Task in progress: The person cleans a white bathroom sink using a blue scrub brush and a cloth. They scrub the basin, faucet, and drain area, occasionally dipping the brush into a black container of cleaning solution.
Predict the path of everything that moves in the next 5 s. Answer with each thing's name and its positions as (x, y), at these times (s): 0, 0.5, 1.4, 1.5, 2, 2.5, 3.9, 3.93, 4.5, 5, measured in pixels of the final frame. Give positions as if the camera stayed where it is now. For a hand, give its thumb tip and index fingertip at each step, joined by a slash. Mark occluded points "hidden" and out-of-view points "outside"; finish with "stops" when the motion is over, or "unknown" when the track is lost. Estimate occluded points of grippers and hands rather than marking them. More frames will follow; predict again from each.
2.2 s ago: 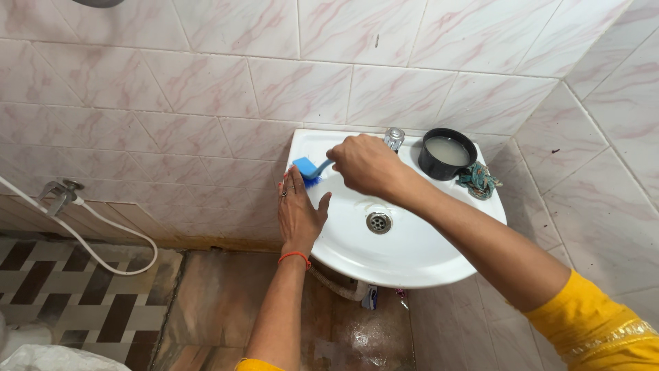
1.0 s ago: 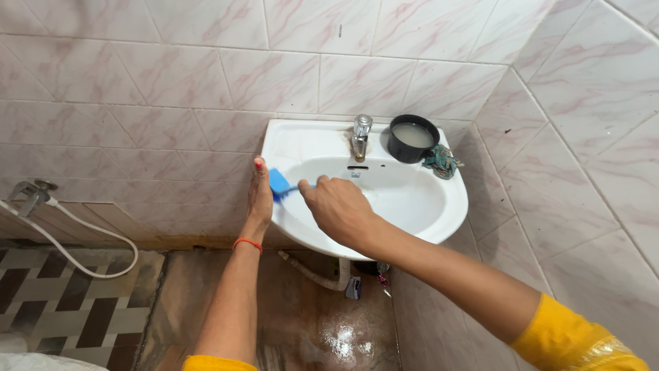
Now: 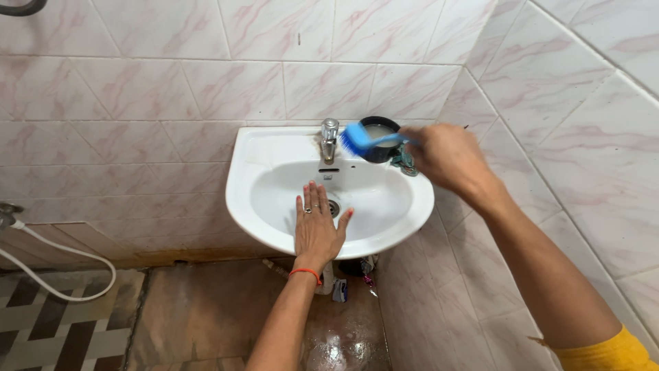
blue scrub brush: (381, 140) (392, 140) (275, 209) (267, 204) (262, 206) (265, 205) (282, 211) (283, 205) (288, 202) (295, 206)
left hand: (351, 209)/(317, 183) (352, 212)/(320, 186) (228, 191)/(227, 181) (221, 190)/(226, 180) (222, 185)/(232, 179) (229, 183)/(231, 182) (266, 197)/(237, 184) (267, 197)/(238, 184) (278, 199)/(241, 182) (281, 202)/(248, 185)
right hand: (412, 149)/(403, 135) (412, 143)/(406, 134) (302, 217)/(295, 205) (290, 216)/(284, 201) (290, 209)/(283, 198) (291, 207)/(284, 197) (313, 218)/(311, 211) (311, 215)/(309, 209) (304, 210)/(302, 210) (310, 210)/(309, 204)

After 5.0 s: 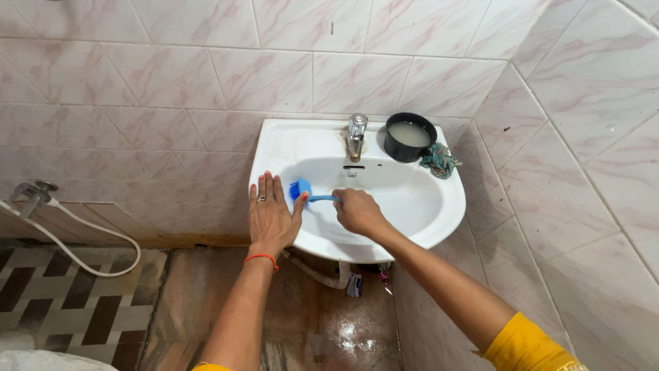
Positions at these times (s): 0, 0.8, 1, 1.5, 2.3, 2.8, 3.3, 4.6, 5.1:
blue scrub brush: (319, 198) (315, 200) (319, 201) (322, 203) (343, 170) (342, 164) (328, 176) (353, 179) (343, 184)
left hand: (306, 194)/(273, 174) (297, 191)/(272, 173) (298, 191)/(272, 175) (297, 197)/(271, 175) (299, 202)/(273, 176) stops
right hand: (335, 203)/(333, 196) (336, 205)/(333, 199) (336, 206)/(333, 199) (337, 207)/(335, 199) (370, 185)/(358, 167) (375, 176)/(365, 159) (373, 188)/(344, 176) (387, 186)/(363, 177) (366, 186)/(354, 182)

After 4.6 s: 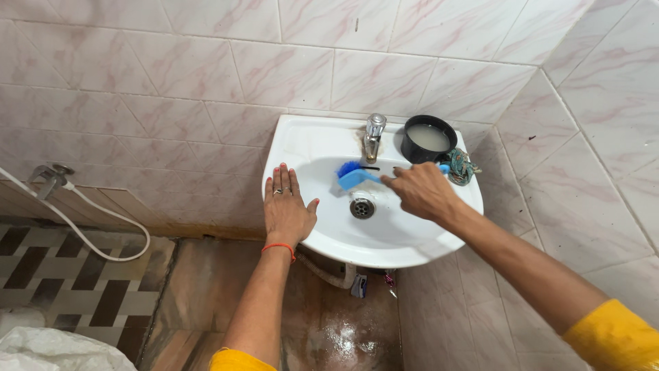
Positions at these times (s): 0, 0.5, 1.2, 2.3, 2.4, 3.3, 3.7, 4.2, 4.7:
blue scrub brush: (372, 177) (361, 182) (467, 123) (353, 161) (346, 165) (363, 168) (363, 169) (371, 173) (371, 172)
right hand: (406, 187)/(382, 176) (384, 186)/(372, 180) (496, 133)/(490, 121) (383, 175)/(369, 163) (381, 173)/(363, 162) (400, 181)/(378, 167) (403, 182)/(377, 167) (405, 185)/(385, 172) (407, 184)/(385, 169)

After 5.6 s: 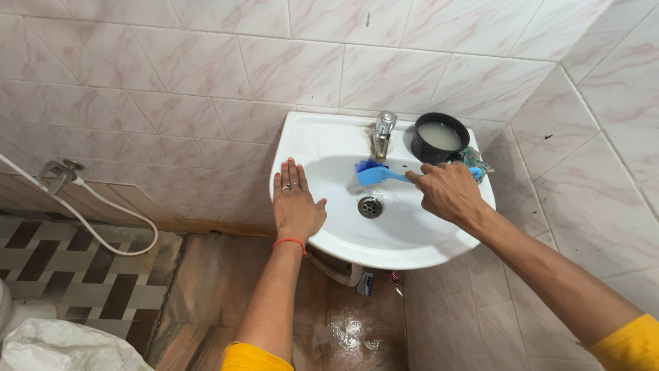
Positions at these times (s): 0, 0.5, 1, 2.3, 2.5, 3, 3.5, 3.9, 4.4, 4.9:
blue scrub brush: (393, 175) (413, 178) (420, 174) (404, 173) (392, 185) (401, 184) (404, 185) (390, 178) (381, 179) (408, 177)
left hand: (322, 199)/(296, 164) (320, 201)/(295, 165) (333, 204)/(297, 179) stops
right hand: (431, 187)/(406, 172) (450, 187)/(425, 173) (455, 182)/(433, 171) (434, 179)/(414, 171) (425, 190)/(404, 180) (433, 188)/(419, 184) (433, 186)/(416, 181) (421, 186)/(401, 176) (415, 188)/(393, 177) (437, 184)/(420, 177)

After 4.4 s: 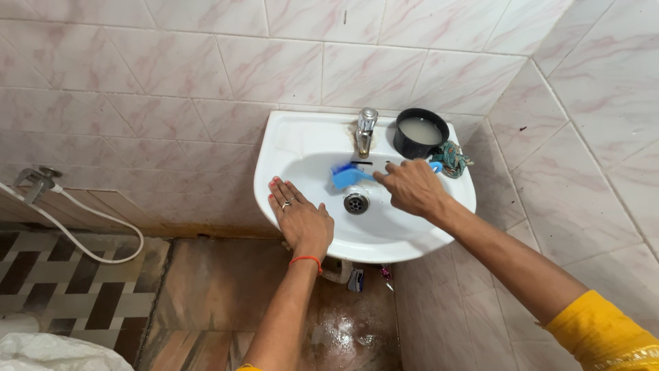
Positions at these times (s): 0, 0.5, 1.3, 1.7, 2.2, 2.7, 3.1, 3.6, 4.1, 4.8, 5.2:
blue scrub brush: (367, 176) (392, 173) (401, 193) (369, 200) (358, 193) (377, 207) (372, 204) (359, 197) (365, 205) (376, 211) (375, 208)
right hand: (399, 184)/(378, 174) (421, 179)/(404, 173) (420, 191)/(415, 182) (387, 197)/(385, 192) (377, 196)/(374, 189) (395, 203)/(390, 196) (389, 201)/(384, 195) (378, 198)/(375, 192) (382, 206)/(376, 200) (410, 202)/(402, 197) (400, 195)/(394, 192)

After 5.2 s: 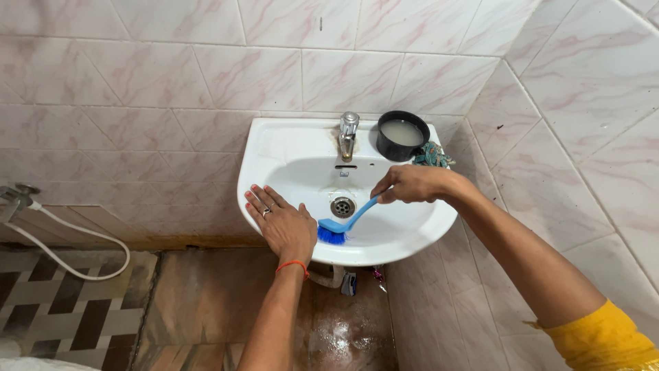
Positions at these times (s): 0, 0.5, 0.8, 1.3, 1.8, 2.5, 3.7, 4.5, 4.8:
blue scrub brush: (359, 212) (375, 214) (358, 216) (369, 213) (421, 154) (439, 116) (372, 223) (336, 208) (358, 212)
left hand: (301, 206)/(263, 188) (298, 204)/(261, 187) (298, 206)/(261, 187) (299, 204)/(263, 187) (301, 205)/(264, 187) (300, 201)/(265, 185) (295, 186)/(270, 177) (295, 193)/(271, 182) (294, 194)/(271, 183)
right hand: (383, 199)/(378, 196) (395, 200)/(390, 198) (382, 201)/(376, 198) (388, 201)/(382, 199) (453, 151)/(446, 140) (463, 118)/(459, 110) (407, 218)/(383, 208) (353, 201)/(348, 196) (377, 198)/(369, 196)

